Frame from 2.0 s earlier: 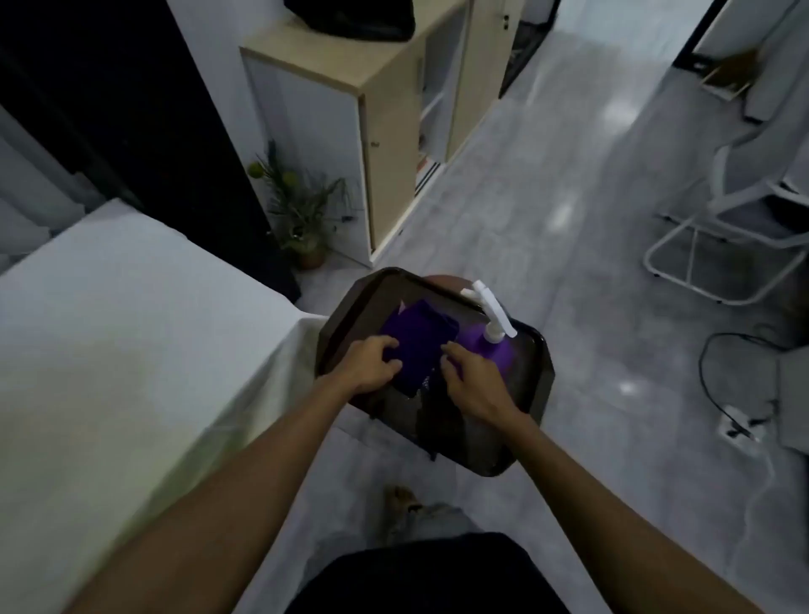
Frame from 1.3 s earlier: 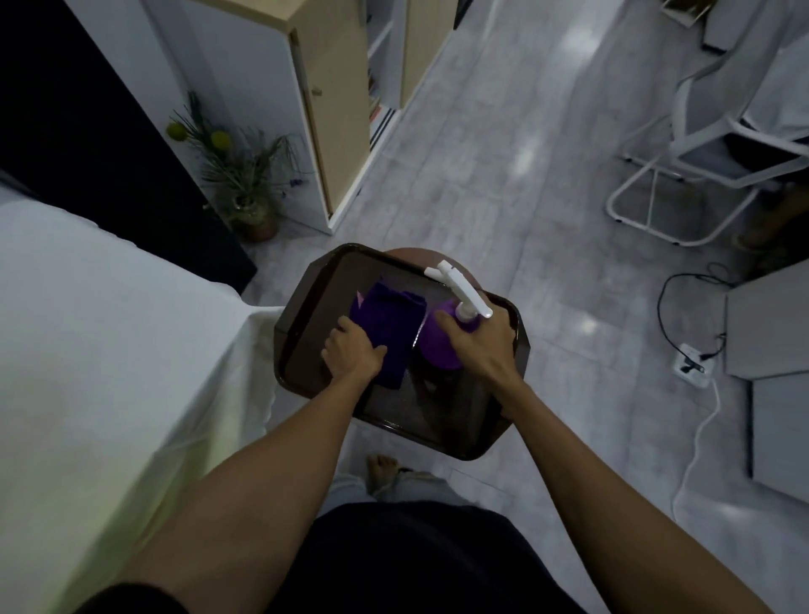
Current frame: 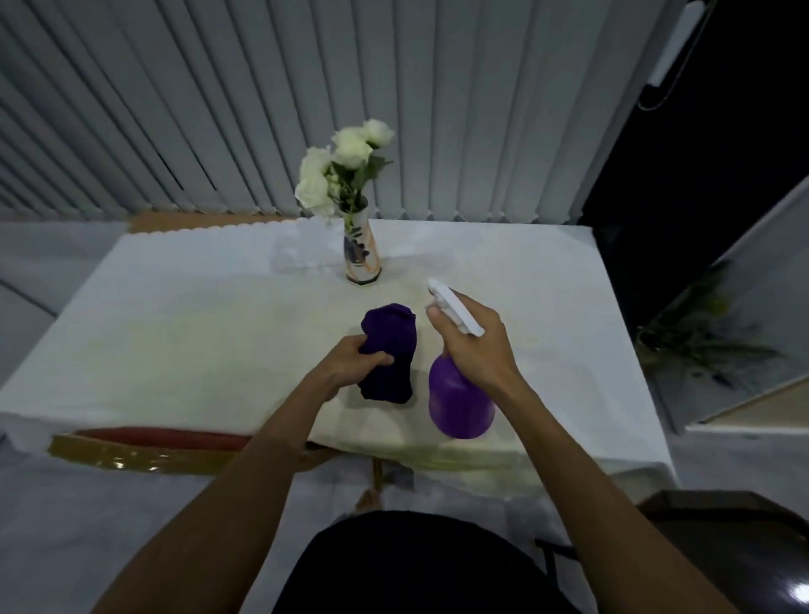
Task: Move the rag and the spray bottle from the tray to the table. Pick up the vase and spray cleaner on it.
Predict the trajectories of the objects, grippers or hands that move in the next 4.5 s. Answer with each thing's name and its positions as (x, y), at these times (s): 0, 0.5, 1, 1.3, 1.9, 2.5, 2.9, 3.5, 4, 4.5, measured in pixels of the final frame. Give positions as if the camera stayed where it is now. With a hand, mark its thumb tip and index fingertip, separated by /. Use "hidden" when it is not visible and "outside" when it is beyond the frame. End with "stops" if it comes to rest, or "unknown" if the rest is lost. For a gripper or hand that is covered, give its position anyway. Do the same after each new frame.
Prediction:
dark purple rag: (388, 352) (347, 370) stops
purple spray bottle: (460, 380) (393, 341) (411, 332) (433, 329) (436, 291) (433, 299) (427, 313) (427, 316) (427, 294) (440, 309)
blue and white vase with white roses: (359, 241) (359, 241) (350, 233) (359, 234) (344, 183) (318, 167) (318, 162) (324, 152) (314, 163) (307, 171)
left hand: (391, 361)/(390, 354) (341, 312)/(327, 321) (363, 218)/(345, 212) (370, 222)/(348, 215) (333, 144)/(336, 143) (317, 116)/(316, 116) (329, 109)/(301, 103) (318, 110)/(308, 101) (306, 111)/(330, 110) (297, 114)/(324, 114)
right hand: (435, 307)/(433, 291) (378, 272)/(379, 271) (395, 261)/(389, 252) (409, 252)/(402, 250) (394, 198)/(403, 218) (382, 205)/(390, 221) (366, 221)/(371, 233) (381, 227)/(381, 233) (378, 193)/(385, 215) (389, 220)/(400, 241)

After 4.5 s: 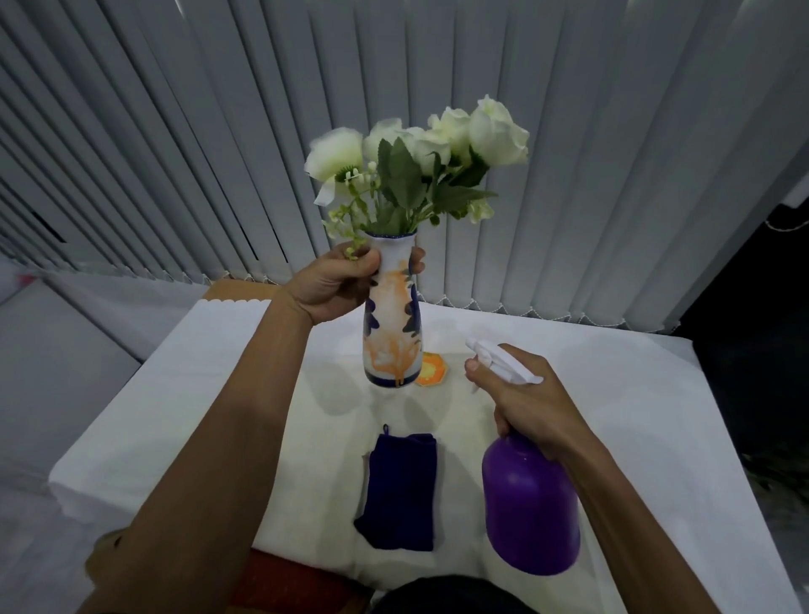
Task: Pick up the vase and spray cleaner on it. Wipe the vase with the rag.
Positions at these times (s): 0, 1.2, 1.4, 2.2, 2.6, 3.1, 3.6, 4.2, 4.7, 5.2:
dark purple rag: (399, 491) (399, 491) (399, 491) (366, 420) (348, 391) (362, 374) (376, 408) (371, 370) (379, 394) (377, 383)
purple spray bottle: (528, 481) (498, 440) stops
blue and white vase with white roses: (392, 310) (389, 394) (357, 414) (287, 416) (294, 392) (306, 381) (313, 354) (312, 370) (312, 370) (309, 354)
left hand: (390, 256)/(414, 246) (395, 362)/(392, 350) (368, 376)/(364, 366) (306, 364)/(307, 355) (322, 343)/(317, 333) (338, 332)/(336, 318) (336, 303)/(327, 286) (345, 309)/(339, 300) (343, 310)/(340, 296) (331, 287)/(323, 290)
right hand: (472, 360)/(481, 382) (501, 456)/(513, 428) (439, 475)/(445, 451) (372, 412)/(372, 392) (355, 360)/(344, 366) (374, 336)/(354, 353) (393, 362)/(377, 373) (380, 333)/(360, 347) (393, 342)/(353, 363) (393, 346)/(381, 359)

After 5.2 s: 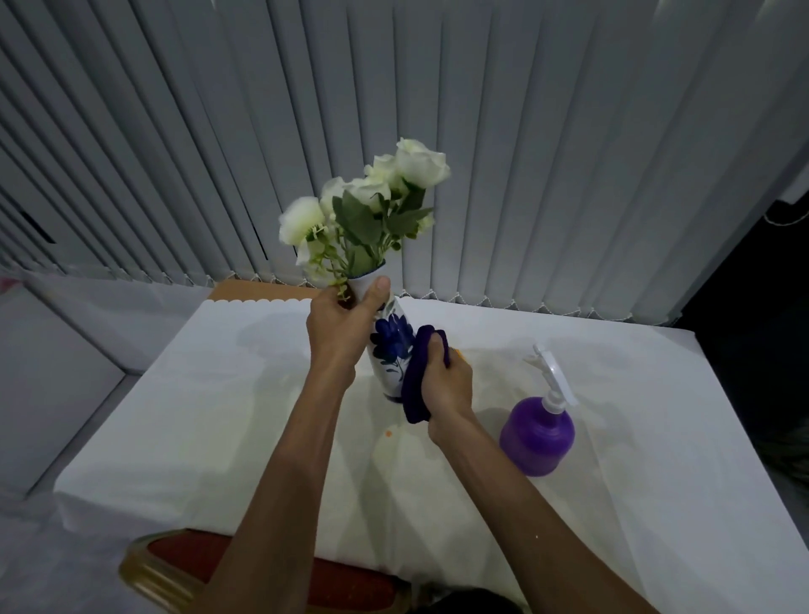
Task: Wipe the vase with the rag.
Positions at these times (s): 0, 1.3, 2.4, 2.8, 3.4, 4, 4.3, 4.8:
dark purple rag: (421, 373) (433, 378) (413, 419) (414, 364) (409, 348) (402, 357) (418, 371) (404, 342)
blue and white vase with white roses: (388, 334) (400, 338) (400, 351) (394, 358) (398, 357) (390, 359) (391, 357) (391, 351)
left hand: (385, 274)/(372, 280) (401, 282)/(381, 281) (407, 297)/(398, 291) (414, 299)/(393, 292) (403, 302)/(405, 292) (382, 301)/(387, 294) (376, 297)/(374, 288) (403, 278)/(394, 284)
right hand: (437, 336)/(420, 350) (449, 336)/(434, 349) (424, 359)/(405, 372) (426, 307)/(407, 310) (432, 292)/(407, 285) (420, 305)/(406, 288) (427, 316)/(396, 336) (426, 288)/(400, 305)

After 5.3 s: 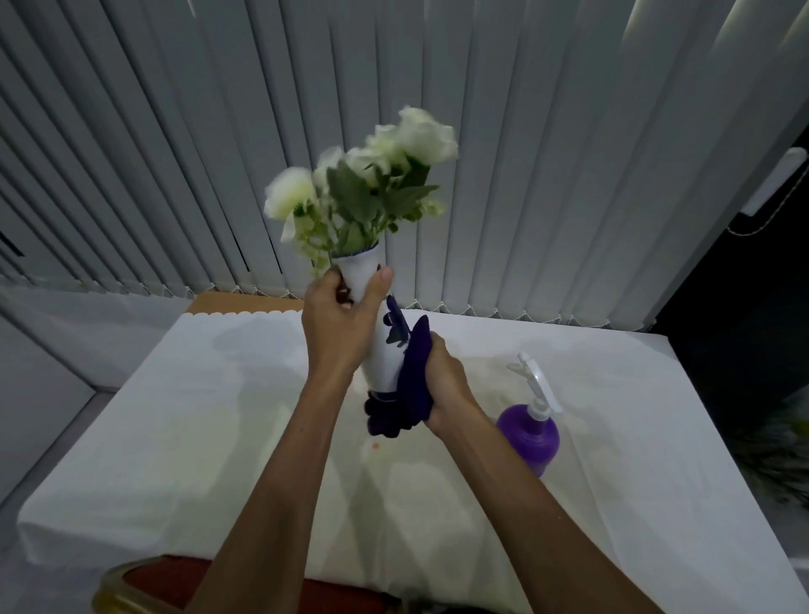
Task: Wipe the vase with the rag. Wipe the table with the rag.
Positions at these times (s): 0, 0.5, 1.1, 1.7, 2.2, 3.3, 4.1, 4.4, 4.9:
dark purple rag: (408, 382) (403, 356) (452, 442) (452, 449) (426, 419) (410, 459) (430, 460) (482, 505) (479, 496)
blue and white vase with white roses: (378, 325) (388, 351) (422, 347) (436, 350) stops
left hand: (384, 266)/(370, 276) (396, 309)/(383, 304) (427, 314)/(415, 311) (443, 328)/(435, 322) (403, 365)/(388, 344) (312, 455)/(301, 436) (354, 449)/(354, 418) (457, 509)/(470, 467) (477, 540)/(488, 494)
right hand: (420, 329)/(398, 352) (419, 310)/(396, 328) (466, 393)/(457, 417) (463, 410)/(451, 429) (425, 387)/(433, 387) (407, 481)/(410, 462) (417, 474)/(427, 459) (497, 502)/(489, 503) (521, 413)/(534, 419)

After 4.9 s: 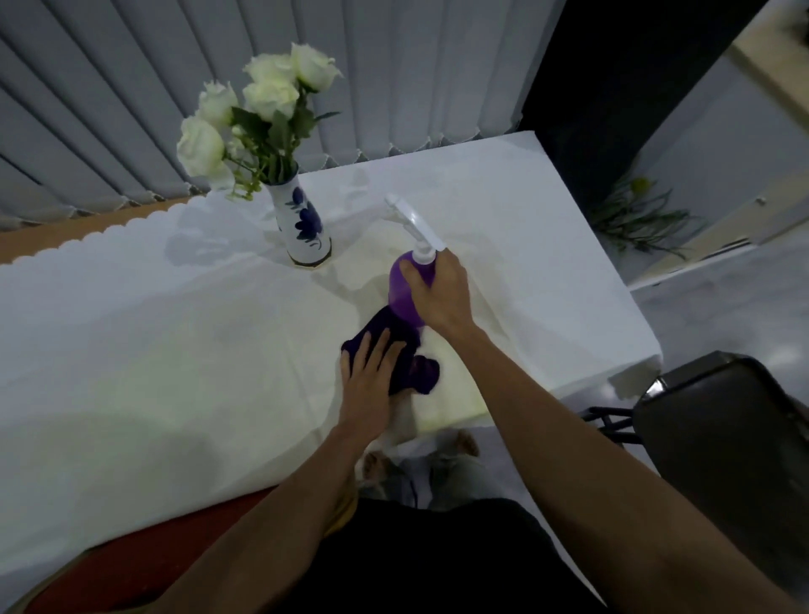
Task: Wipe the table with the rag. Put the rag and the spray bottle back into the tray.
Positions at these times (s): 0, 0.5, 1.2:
dark purple rag: (391, 352) (453, 340) outside
purple spray bottle: (413, 279) (505, 344) outside
left hand: (400, 388)/(398, 347) (459, 362)/(447, 329) outside
right hand: (404, 263)/(419, 263) (516, 328)/(529, 338) outside

